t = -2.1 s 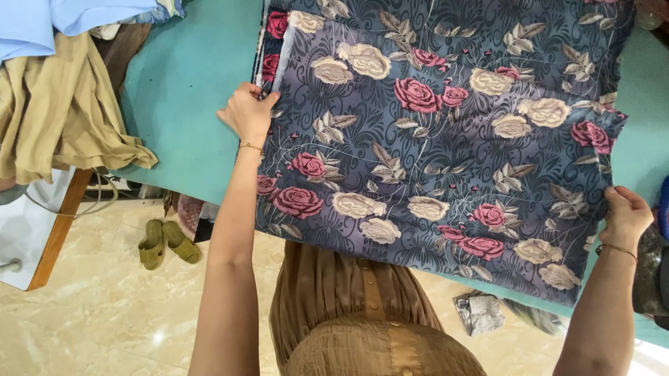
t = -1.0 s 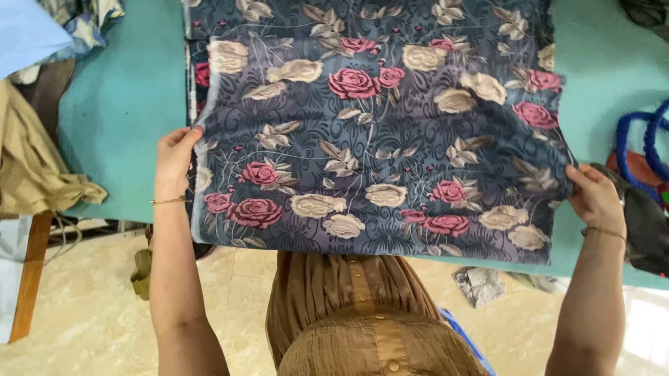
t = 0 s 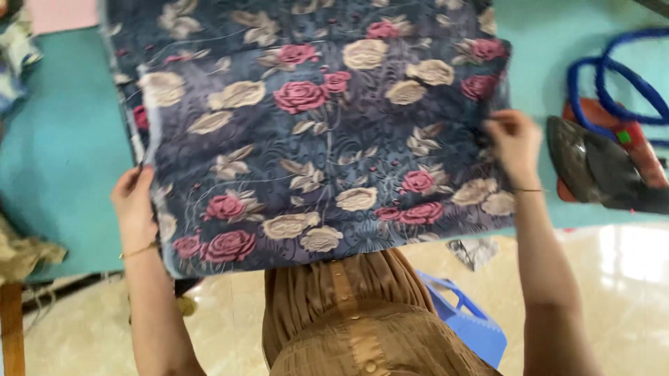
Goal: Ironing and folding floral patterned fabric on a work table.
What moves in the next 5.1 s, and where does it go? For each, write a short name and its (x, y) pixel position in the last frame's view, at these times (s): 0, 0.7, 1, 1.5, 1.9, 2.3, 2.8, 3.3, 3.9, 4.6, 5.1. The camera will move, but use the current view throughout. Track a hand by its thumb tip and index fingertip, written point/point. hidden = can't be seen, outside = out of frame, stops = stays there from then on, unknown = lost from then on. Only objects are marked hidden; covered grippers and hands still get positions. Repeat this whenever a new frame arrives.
dark blue floral fabric: (319, 120) (308, 125) (332, 122) (345, 109) (344, 113) (327, 124) (305, 72) outside (299, 60) (319, 103) (317, 93)
left hand: (151, 171)/(150, 169) (101, 189)/(99, 190) (139, 222)/(143, 217) (166, 226)/(169, 229) (158, 228)/(164, 226) (56, 269)/(64, 268) unknown
right hand: (488, 126)/(491, 121) (545, 121)/(538, 121) (551, 158)/(545, 161) (535, 156)/(534, 156) (533, 158)/(529, 164) (605, 163)/(592, 168) unknown

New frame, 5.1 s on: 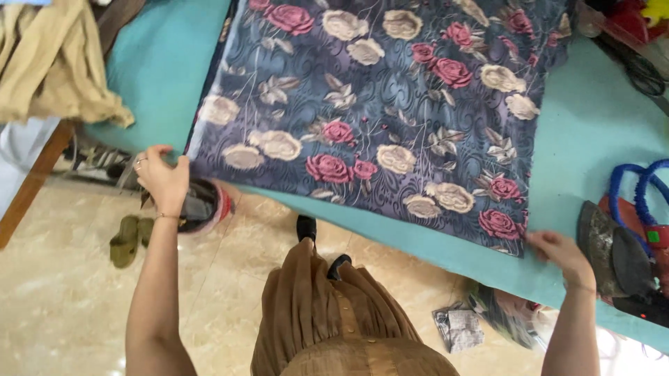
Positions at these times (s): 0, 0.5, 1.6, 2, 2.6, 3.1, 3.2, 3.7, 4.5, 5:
dark blue floral fabric: (376, 110) (393, 112) (377, 119) (346, 120) stops
steam iron with red handle and blue hoses: (622, 256) (622, 256) (622, 256) (622, 256) (622, 256) (622, 256) (651, 277) (603, 256) (478, 131) (481, 162)
left hand: (184, 157)/(170, 152) (237, 35)/(220, 30) (240, 16)/(234, 20) (340, 132)/(331, 98) (371, 191)/(377, 157) (456, 251)/(451, 225) (454, 251)/(450, 226) (443, 249)/(445, 232) (434, 237)/(434, 220) (432, 233)/(433, 216)
right hand: (529, 236)/(527, 241) (544, 119)/(553, 118) (571, 122)/(579, 122) (479, 155)/(503, 136) (543, 187)/(564, 175) (645, 257)/outside (640, 270)/outside (579, 235)/(596, 220) (455, 119)/(478, 112) (452, 162)/(474, 153)

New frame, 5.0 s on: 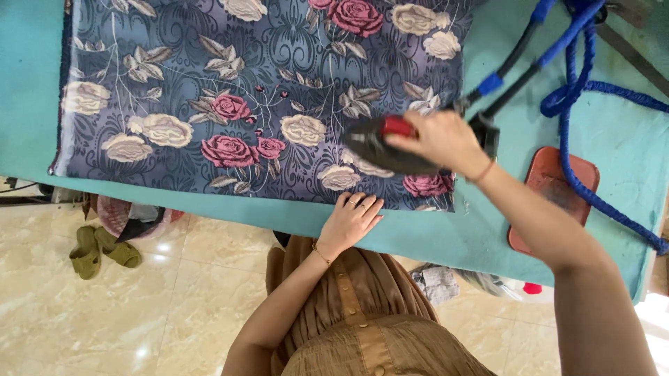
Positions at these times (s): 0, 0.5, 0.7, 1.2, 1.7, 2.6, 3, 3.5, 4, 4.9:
steam iron with red handle and blue hoses: (410, 143) (405, 91) (404, 83) (374, 165) (342, 68) (354, 100) (366, 112) (424, 124) (403, 160) (305, 84)
left hand: (380, 218)/(380, 200) (380, 218)/(380, 202) (381, 217)/(380, 202) (357, 215)/(350, 201) (355, 224)/(349, 208) (351, 224)/(349, 210) (350, 220)/(349, 208) (352, 219)/(352, 207) (329, 209)/(320, 196) (295, 221)/(287, 205)
right hand: (389, 141)/(413, 128) (380, 74)/(407, 63) (378, 63)/(400, 52) (346, 170)/(367, 147) (312, 41)/(344, 33) (326, 88)/(354, 74) (343, 102)/(370, 88) (405, 116)/(433, 107) (383, 162)/(405, 146) (275, 54)/(308, 50)

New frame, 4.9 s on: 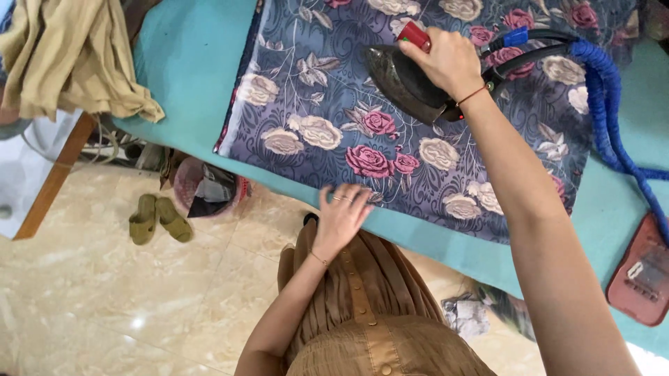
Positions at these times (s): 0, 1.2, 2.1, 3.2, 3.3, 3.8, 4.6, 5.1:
steam iron with red handle and blue hoses: (420, 78) (417, 62) (384, 156) (321, 142) (320, 135) (333, 42) (371, 150) (401, 62)
left hand: (375, 209)/(370, 192) (327, 187)/(328, 172) (303, 175)/(289, 161) (288, 186)/(275, 165) (288, 187)/(275, 165) (289, 188)/(276, 168) (283, 187)/(270, 167) (280, 188)/(269, 168)
right hand: (402, 44)/(429, 46) (399, 26)/(428, 28) (358, 150)/(382, 140) (298, 143)/(326, 128) (296, 131)/(325, 118) (310, 2)/(344, 10) (354, 152)/(382, 138) (386, 32)/(416, 36)

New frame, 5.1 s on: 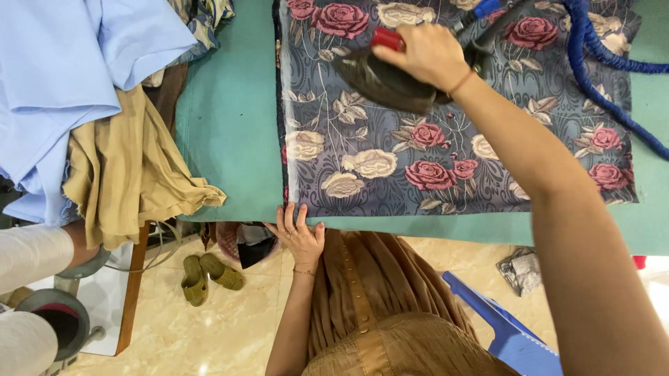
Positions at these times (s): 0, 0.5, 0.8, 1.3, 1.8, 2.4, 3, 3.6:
steam iron with red handle and blue hoses: (397, 73) (393, 129) (365, 165) (315, 90) (327, 165) (311, 173) (298, 120) (338, 134)
left hand: (321, 221)/(304, 206) (319, 217)/(303, 204) (321, 216)/(304, 202) (322, 215)/(304, 201) (321, 209)/(304, 196) (315, 202)/(283, 197) stops
right hand: (376, 52)/(404, 44) (371, 121)/(391, 111) (343, 167)/(362, 142) (299, 53)/(327, 44) (319, 148)/(344, 131) (289, 146)/(313, 127) (277, 89)/(307, 74) (325, 124)/(352, 107)

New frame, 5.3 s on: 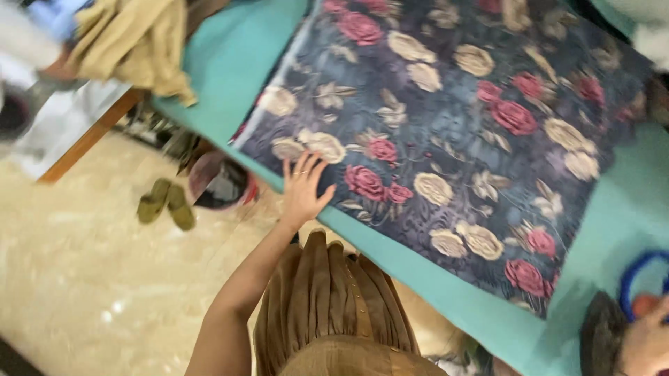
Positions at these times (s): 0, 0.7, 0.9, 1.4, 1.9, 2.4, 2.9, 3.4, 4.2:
dark blue floral fabric: (439, 131) (439, 131) (379, 126) (365, 137) (356, 140) (361, 145) (374, 150) stops
steam iron with red handle and blue hoses: (622, 339) (562, 332) (542, 330) stops
left hand: (333, 185)/(322, 162) (283, 158)/(270, 143) (246, 135)/(230, 122) (224, 121)/(219, 114) (215, 118)/(206, 108) (217, 110)/(214, 110) (224, 108)/(220, 111) stops
right hand: (637, 298)/(644, 310) (502, 238)/(531, 235) (510, 256)/(536, 255) (504, 270)/(521, 269) (504, 266)/(515, 267) (513, 271)/(517, 270) (525, 279)/(527, 281) (505, 268)/(515, 266) (521, 276)/(527, 277)

